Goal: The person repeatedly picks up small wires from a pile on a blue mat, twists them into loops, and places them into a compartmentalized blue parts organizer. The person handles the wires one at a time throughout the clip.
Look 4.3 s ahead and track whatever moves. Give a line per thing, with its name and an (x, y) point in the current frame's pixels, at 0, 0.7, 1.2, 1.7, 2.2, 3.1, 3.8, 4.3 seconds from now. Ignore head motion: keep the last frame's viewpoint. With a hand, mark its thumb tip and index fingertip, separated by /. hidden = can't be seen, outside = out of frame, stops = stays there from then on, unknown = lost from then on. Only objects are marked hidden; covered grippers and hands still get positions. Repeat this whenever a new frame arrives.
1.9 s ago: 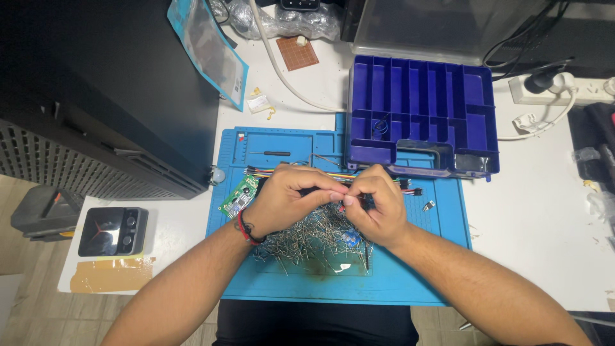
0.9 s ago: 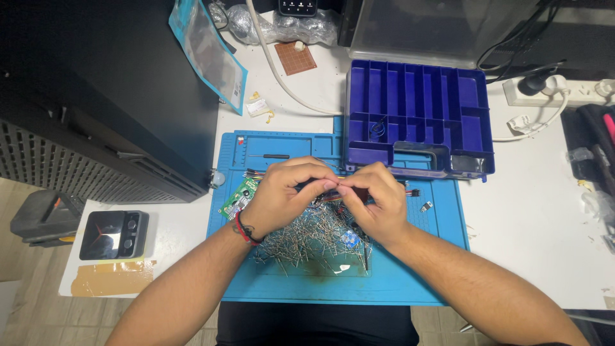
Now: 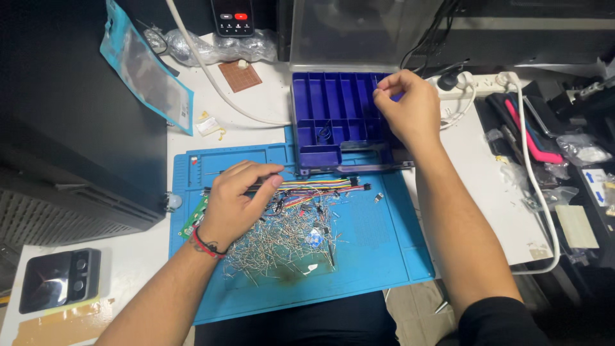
left hand: (278, 175)/(284, 169) (271, 168)/(276, 163) (260, 164)/(253, 171) (273, 204)/(259, 197) (263, 258)/(254, 223) (283, 224)/(275, 221) (293, 193)/(295, 190) (295, 197)/(302, 194)
right hand: (379, 95)/(380, 90) (392, 100)/(390, 95) (286, 241)/(290, 227) (284, 233)/(280, 215) (292, 267)/(274, 226) (291, 244)/(294, 215) (301, 191)/(300, 187) (301, 191)/(301, 192)

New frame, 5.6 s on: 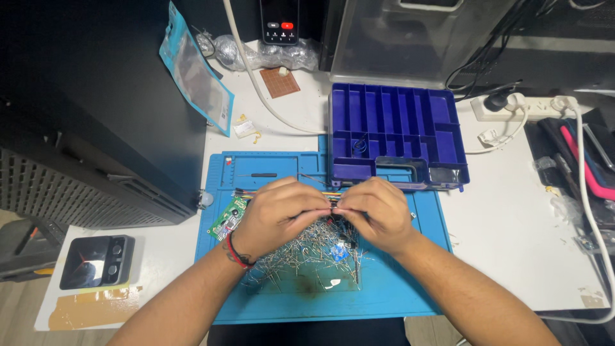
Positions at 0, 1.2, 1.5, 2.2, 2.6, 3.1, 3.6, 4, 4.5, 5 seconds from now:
small thin wire lead: (332, 209) (334, 212) (335, 209) (424, 118) (403, 129) stops
left hand: (326, 210)/(334, 206) (326, 212)/(330, 214) (323, 207)/(327, 210) (312, 192)/(313, 192) (312, 191)/(316, 191) (316, 217)/(310, 217) (313, 232)/(305, 229) (324, 212)/(320, 217) (329, 213)/(332, 198) (324, 209)/(331, 206)
right hand: (336, 205)/(337, 205) (341, 211)/(340, 212) (349, 205)/(347, 209) (434, 124)/(439, 133) (414, 122)/(426, 113) (394, 159)/(405, 148) (336, 224)/(341, 219) (330, 212)/(328, 208) (332, 206)/(336, 207) (331, 206)/(332, 207)

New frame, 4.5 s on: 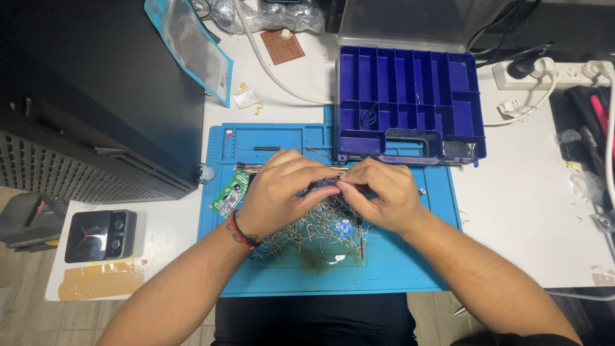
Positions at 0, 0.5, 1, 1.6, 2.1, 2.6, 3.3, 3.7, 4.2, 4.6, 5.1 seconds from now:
left hand: (336, 189)/(339, 173) (331, 184)/(338, 181) (335, 185)/(334, 185) (338, 192)/(337, 188) (339, 191)/(338, 185) (336, 187)/(338, 182) (334, 186)/(340, 185) (335, 185)/(341, 180) (336, 186)/(339, 180) (336, 184)/(341, 182) (337, 185)/(339, 175)

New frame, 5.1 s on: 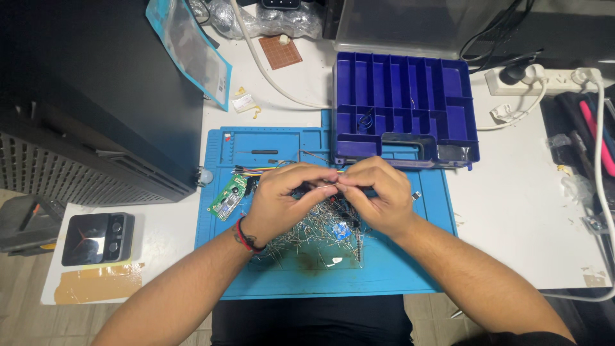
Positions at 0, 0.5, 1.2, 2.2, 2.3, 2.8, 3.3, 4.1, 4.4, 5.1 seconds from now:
small thin wire lead: (336, 183) (337, 185) (336, 185) (342, 173) (340, 173) (336, 179) (430, 84) (413, 101) stops
left hand: (334, 187)/(336, 177) (332, 187)/(336, 185) (331, 186)/(335, 184) (320, 175)/(320, 171) (325, 177)/(325, 174) (324, 180)/(330, 176) (303, 157)/(311, 144) (287, 160)/(306, 145) (285, 158)/(291, 130) (283, 151)/(288, 133)
right hand: (340, 181)/(338, 181) (338, 182)/(339, 183) (336, 183)/(338, 184) (361, 174)/(366, 173) (352, 179)/(360, 170) (344, 177)/(345, 175) (439, 93)/(444, 100) (466, 95)/(490, 116) (424, 120)/(435, 127) (335, 226)/(353, 215)

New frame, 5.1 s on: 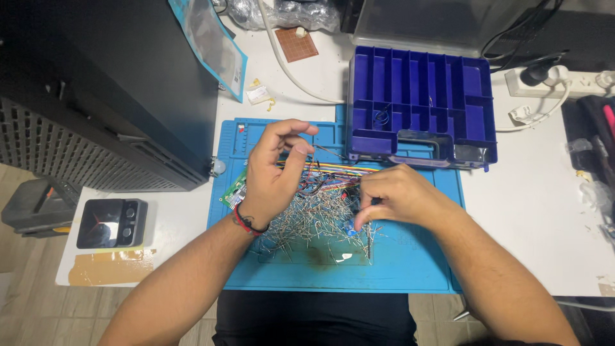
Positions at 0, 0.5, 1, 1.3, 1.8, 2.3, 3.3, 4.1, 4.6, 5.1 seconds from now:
small thin wire lead: hidden hidden hidden hidden (308, 192) (340, 167) (342, 171) stops
left hand: (300, 144)/(306, 127) (222, 114)/(277, 147) (226, 110)/(273, 146) (236, 113)/(278, 148) (282, 141)/(301, 168) (338, 173)/(338, 151) (338, 172)/(341, 169) stops
right hand: (348, 222)/(367, 212) (477, 256)/(451, 252) (288, 243)/(293, 210) (295, 231)/(297, 207) (315, 193)/(312, 193) (347, 164)/(344, 164) (346, 170)/(348, 169) (341, 175)/(342, 173) (348, 171)/(354, 172) (339, 177)/(349, 178)

